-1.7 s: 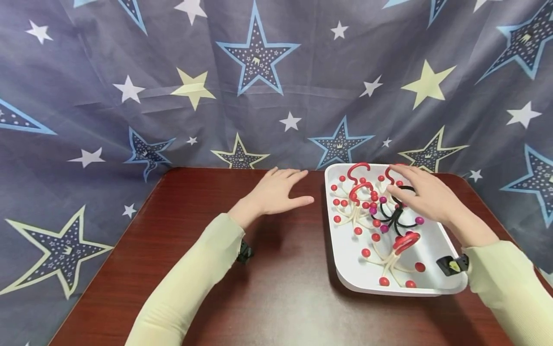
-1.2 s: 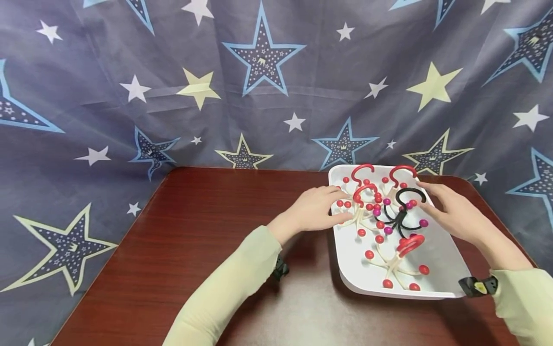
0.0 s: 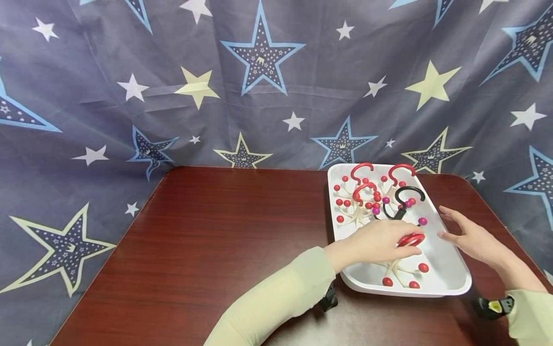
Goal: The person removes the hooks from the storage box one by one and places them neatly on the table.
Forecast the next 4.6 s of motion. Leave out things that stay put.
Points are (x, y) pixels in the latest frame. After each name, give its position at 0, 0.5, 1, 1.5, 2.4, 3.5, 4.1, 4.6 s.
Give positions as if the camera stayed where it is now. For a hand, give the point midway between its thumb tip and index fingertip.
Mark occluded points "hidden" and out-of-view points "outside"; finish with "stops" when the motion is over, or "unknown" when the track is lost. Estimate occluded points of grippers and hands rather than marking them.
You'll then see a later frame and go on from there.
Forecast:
cream multi-arm hanger with red hook: (397, 260) (396, 260) (396, 254) (376, 221) (316, 189) (296, 186) stops
left hand: (414, 241) (411, 237) (407, 227) (382, 196) (321, 159) (295, 160) (294, 158) (321, 158)

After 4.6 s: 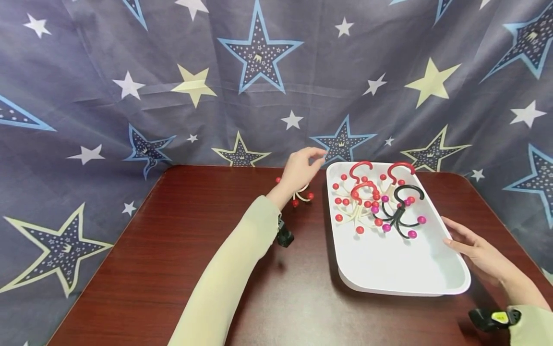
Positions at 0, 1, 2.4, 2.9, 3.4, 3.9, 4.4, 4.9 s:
cream multi-arm hanger with red hook: (358, 208) (359, 207) (345, 194) (311, 196) (284, 193) (265, 188) (258, 187) (255, 187)
left hand: (320, 157) (358, 187) (341, 167) (308, 167) (277, 165) (256, 160) (248, 162) (243, 164)

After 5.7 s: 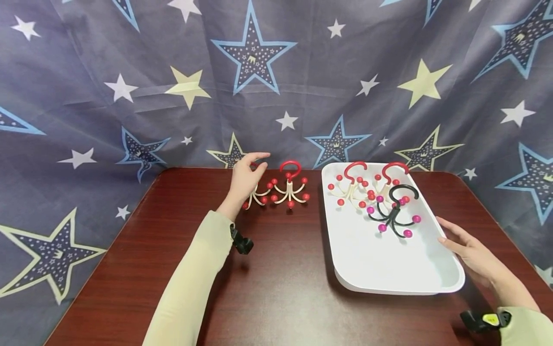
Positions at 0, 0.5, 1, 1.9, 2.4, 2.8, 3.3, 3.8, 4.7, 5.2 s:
black multi-arm hanger with magenta tips: (395, 211) (395, 211) (395, 211) (395, 211) (394, 213) (394, 213) (398, 210) (394, 204) (336, 200) (313, 203)
left hand: (262, 159) (304, 163) (341, 178) (390, 182) (402, 189) (397, 190) (402, 184) (400, 175) (336, 167) (311, 172)

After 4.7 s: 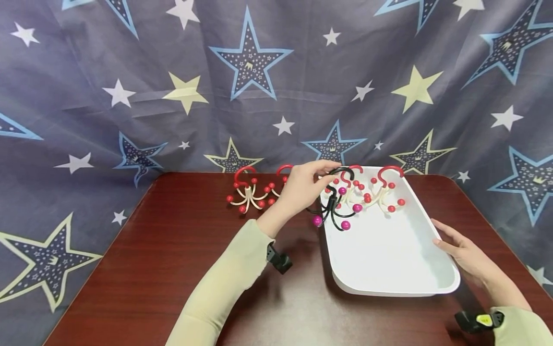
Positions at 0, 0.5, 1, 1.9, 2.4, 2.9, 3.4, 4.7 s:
black multi-arm hanger with magenta tips: (333, 202) (311, 205) (300, 212) (295, 216) (300, 213) stops
left hand: (332, 170) (308, 175) (297, 183) (286, 194) (291, 192) (328, 178) (341, 165) (347, 166)

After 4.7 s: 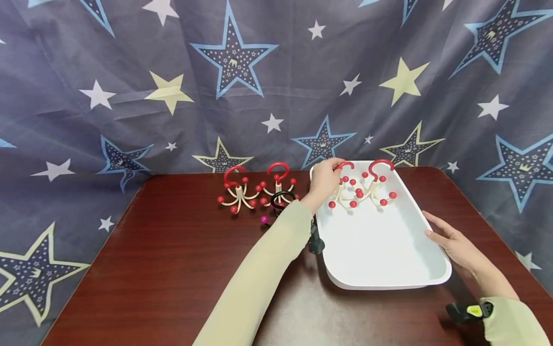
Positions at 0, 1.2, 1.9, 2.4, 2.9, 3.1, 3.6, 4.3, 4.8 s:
cream multi-arm hanger with red hook: (340, 188) (335, 173) (300, 180) (277, 192) (247, 203) (241, 206) (232, 212) (232, 220) (232, 220)
left hand: (337, 162) (332, 137) (292, 141) (266, 155) (237, 169) (231, 173) (220, 183) (218, 195) (222, 192)

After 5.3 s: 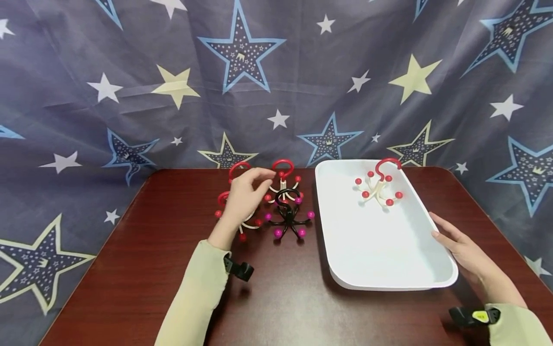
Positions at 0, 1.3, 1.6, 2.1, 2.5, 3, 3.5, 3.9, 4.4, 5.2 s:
cream multi-arm hanger with red hook: (380, 185) (380, 185) (380, 185) (380, 185) (380, 185) (381, 186) (377, 187) (375, 182) (371, 181) (347, 193)
left hand: (268, 177) (347, 171) (352, 168) (368, 167) (372, 162) (380, 167) (375, 167) (372, 160) (368, 156) (342, 164)

